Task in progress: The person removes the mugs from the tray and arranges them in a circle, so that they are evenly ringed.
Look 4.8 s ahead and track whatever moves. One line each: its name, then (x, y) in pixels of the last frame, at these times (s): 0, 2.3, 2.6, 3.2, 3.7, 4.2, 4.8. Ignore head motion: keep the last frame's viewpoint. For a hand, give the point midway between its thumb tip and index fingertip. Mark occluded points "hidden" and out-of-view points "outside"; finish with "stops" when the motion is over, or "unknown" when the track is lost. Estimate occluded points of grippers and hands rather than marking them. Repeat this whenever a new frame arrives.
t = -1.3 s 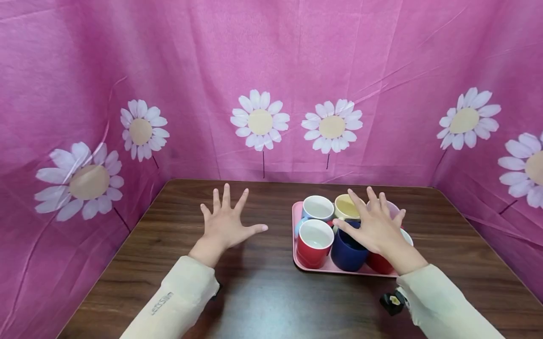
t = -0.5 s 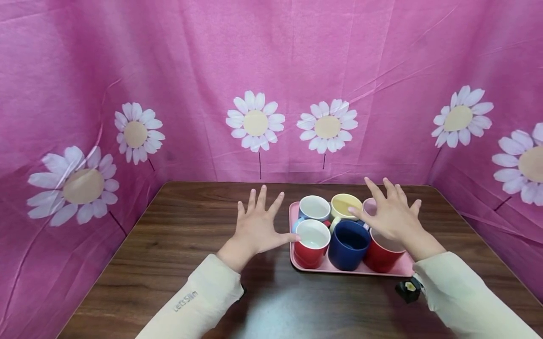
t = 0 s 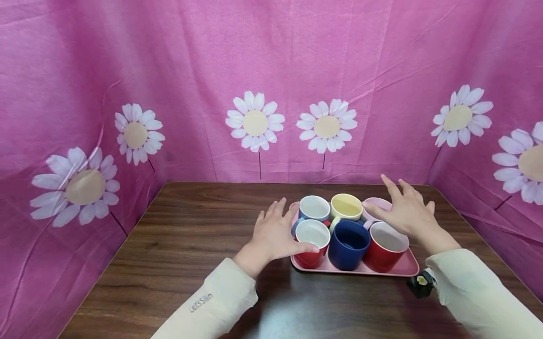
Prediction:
red mug with white inside: (312, 244) (313, 243) (313, 244) (311, 240) (305, 223) (266, 203) (230, 206)
left hand: (314, 225) (321, 236) (320, 237) (319, 234) (310, 218) (268, 197) (231, 200)
right hand: (383, 189) (416, 242) stops

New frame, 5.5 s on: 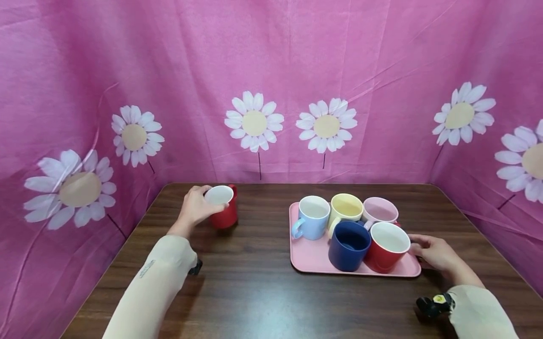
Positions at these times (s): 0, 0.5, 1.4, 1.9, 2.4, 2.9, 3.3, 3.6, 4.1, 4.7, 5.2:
dark blue mug: (349, 247) (349, 247) (349, 247) (349, 247) (349, 247) (349, 247) (349, 247) (349, 247) (351, 245) (352, 246) (348, 230)
left hand: (222, 199) (223, 198) (220, 189) (250, 179) (303, 198) (336, 217) (343, 224) (354, 235) (361, 238) (361, 240) (355, 220)

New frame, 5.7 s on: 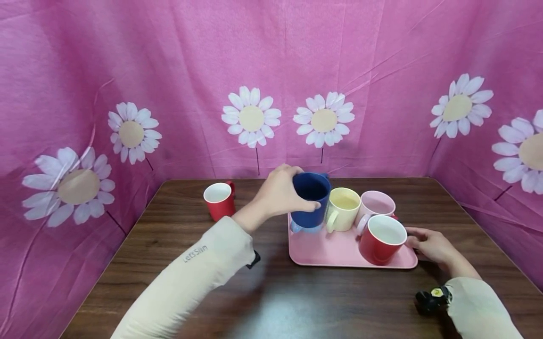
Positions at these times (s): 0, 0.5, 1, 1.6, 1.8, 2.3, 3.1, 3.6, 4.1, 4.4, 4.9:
dark blue mug: (310, 200) (259, 184) (215, 181) (183, 196) (181, 201) (183, 212) (191, 213) stops
left hand: (317, 192) (264, 175) (216, 170) (181, 184) (179, 192) (180, 203) (188, 205) (191, 205) (190, 203) (190, 194) (214, 172)

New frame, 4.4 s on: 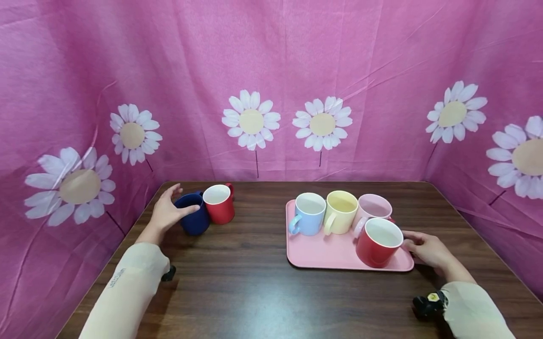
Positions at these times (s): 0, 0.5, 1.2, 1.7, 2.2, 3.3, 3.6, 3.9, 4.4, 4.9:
red mug with white inside: (379, 243) (379, 243) (379, 243) (379, 243) (379, 243) (381, 242) (380, 243) (381, 243) (381, 242) (374, 222)
left hand: (190, 195) (214, 174) (289, 173) (343, 191) (378, 213) (394, 238) (395, 237) (394, 237) (392, 236) (386, 213)

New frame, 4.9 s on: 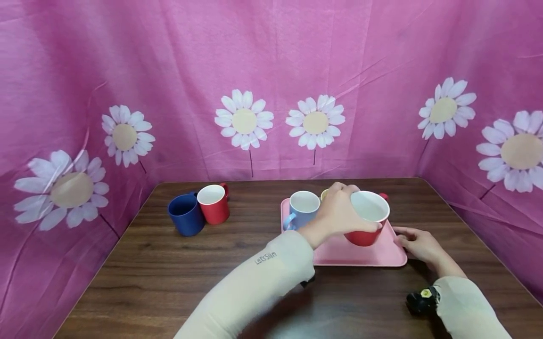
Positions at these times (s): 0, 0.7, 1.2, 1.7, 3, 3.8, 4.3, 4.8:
red mug with white inside: (367, 218) (310, 190) (270, 189) (254, 203) (243, 211) (240, 210) stops
left hand: (378, 210) (318, 180) (277, 179) (260, 194) (246, 203) (244, 201) (243, 199) (253, 191)

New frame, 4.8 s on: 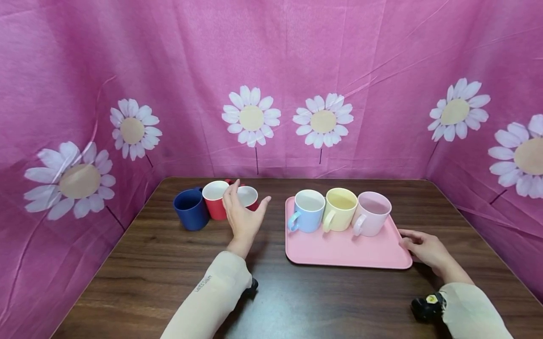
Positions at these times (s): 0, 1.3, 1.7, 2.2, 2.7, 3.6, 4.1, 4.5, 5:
light blue mug: (309, 211) (309, 211) (309, 211) (308, 211) (305, 209) (269, 232) (239, 246) (211, 247) (188, 242)
left hand: (259, 189) (302, 221) (303, 221) (300, 221) (293, 216) (248, 235) (215, 250) (186, 255) (163, 253)

